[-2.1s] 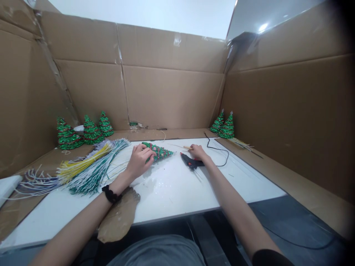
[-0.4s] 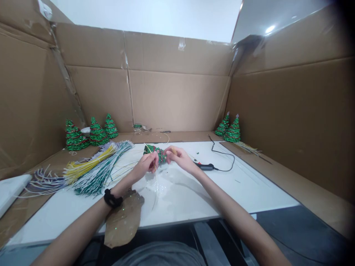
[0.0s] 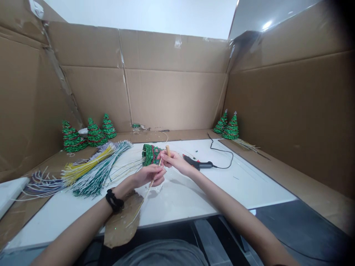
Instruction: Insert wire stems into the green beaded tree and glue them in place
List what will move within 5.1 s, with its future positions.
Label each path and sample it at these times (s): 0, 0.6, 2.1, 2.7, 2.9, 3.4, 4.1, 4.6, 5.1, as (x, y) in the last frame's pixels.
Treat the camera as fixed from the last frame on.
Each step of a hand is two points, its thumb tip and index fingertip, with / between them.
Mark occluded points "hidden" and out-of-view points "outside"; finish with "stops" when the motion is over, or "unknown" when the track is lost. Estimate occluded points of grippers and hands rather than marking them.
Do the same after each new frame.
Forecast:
thin pale wire stem: (150, 186) (159, 184) (163, 189) (157, 187) (137, 188) (152, 189) stops
left hand: (164, 167)/(155, 179) (164, 163)/(160, 173) (162, 163)/(161, 174) (161, 163)/(159, 174) stops
right hand: (161, 154)/(160, 160) (163, 153)/(166, 162) (161, 157)/(163, 171) (161, 156)/(166, 167) (161, 158)/(164, 163) (162, 160)/(163, 162) (162, 161)/(163, 162) stops

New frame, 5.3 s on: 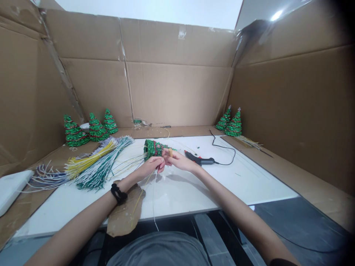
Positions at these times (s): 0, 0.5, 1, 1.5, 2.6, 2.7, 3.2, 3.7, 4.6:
thin pale wire stem: (154, 185) (151, 185) (152, 182) (141, 182) (144, 182) (144, 182) (144, 182) (145, 182) (151, 181)
right hand: (164, 158)/(166, 160) (163, 157)/(166, 161) (164, 153)/(165, 159) stops

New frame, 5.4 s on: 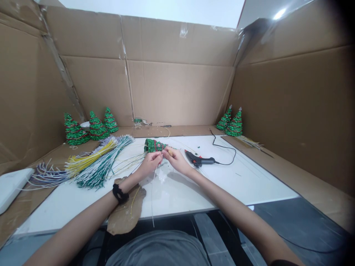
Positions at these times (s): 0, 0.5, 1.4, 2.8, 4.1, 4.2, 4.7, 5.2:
wooden-handled craft tool: (170, 153) (169, 155) (185, 145) (205, 137) (206, 137) (206, 137) (207, 138) (201, 138)
thin pale wire stem: (153, 181) (152, 181) (161, 170) (176, 152) (179, 154) (179, 154) (179, 154) (173, 154)
left hand: (163, 155)/(159, 163) (163, 156)/(163, 162) (167, 155)/(168, 160) (173, 162)/(170, 166) (174, 166)/(170, 169) (174, 167)/(170, 169) (174, 166)/(170, 168) (167, 161)/(165, 164)
right hand: (163, 152)/(167, 158) (164, 154)/(167, 159) (172, 142)/(170, 141) (192, 131)/(193, 129) (193, 132)/(194, 130) (193, 133)/(193, 130) (195, 134)/(195, 130) (195, 132)/(196, 124)

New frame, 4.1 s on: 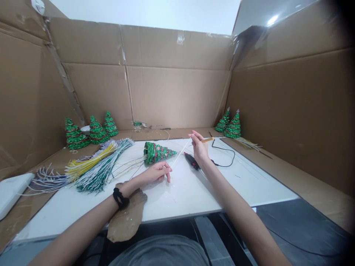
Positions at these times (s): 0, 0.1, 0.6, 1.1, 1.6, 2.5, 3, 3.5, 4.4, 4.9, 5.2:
wooden-handled craft tool: (205, 140) (205, 140) (206, 141) (199, 140) (169, 164) (169, 162) (170, 159) (168, 160) (167, 162) (167, 163) (169, 159)
thin pale wire stem: (178, 157) (178, 157) (179, 157) (172, 157) (159, 163) hidden hidden hidden (145, 173) (144, 176) hidden
left hand: (173, 169)/(169, 171) (173, 169)/(169, 172) (173, 168)/(169, 171) (166, 164)/(165, 167) (159, 168)/(155, 174) (148, 150)/(148, 153) (158, 153)/(155, 159) (159, 154)/(156, 160) stops
right hand: (192, 135)/(192, 132) (191, 135)/(192, 132) (194, 136)/(194, 133) (194, 134)/(194, 127) (164, 162)/(164, 165) (166, 157)/(164, 159) (166, 155)/(164, 157) (165, 155)/(163, 158) (164, 157)/(163, 159) (167, 159)/(161, 155) (168, 153)/(166, 154)

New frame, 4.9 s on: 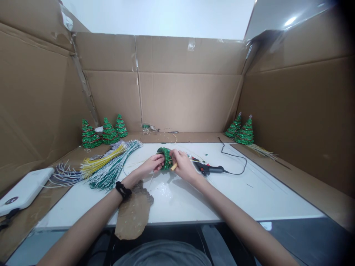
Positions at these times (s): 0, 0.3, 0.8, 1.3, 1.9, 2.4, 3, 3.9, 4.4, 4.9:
wooden-handled craft tool: (174, 166) (177, 162) (177, 162) (178, 164) (185, 161) (184, 160) (177, 163) (174, 165) (207, 158) (210, 161)
black hot glue gun: (203, 168) (203, 168) (203, 168) (203, 168) (203, 168) (203, 168) (203, 168) (203, 168) (200, 167) (198, 155)
right hand: (175, 162)/(169, 158) (176, 156)/(174, 157) (174, 156)/(175, 160) (174, 158)/(175, 162) (179, 157)/(180, 163) (176, 156)/(177, 161) (173, 156)/(176, 162) (172, 156)/(173, 162) (205, 158)/(196, 155) (203, 162)/(201, 158)

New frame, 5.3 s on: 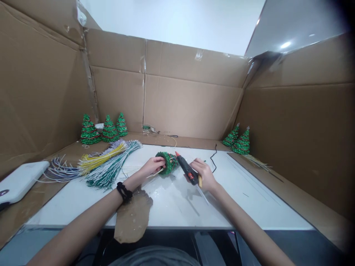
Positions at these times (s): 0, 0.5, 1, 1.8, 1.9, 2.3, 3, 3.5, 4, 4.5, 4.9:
wooden-handled craft tool: (200, 180) (197, 185) (194, 183) (196, 184) (196, 184) (197, 185) (196, 189) (194, 187) stops
right hand: (186, 172)/(191, 174) (186, 177)/(191, 180) (189, 170)/(183, 167) (192, 172)/(186, 167) (192, 171)/(187, 167) (192, 173)/(187, 167) (190, 175)/(189, 175) stops

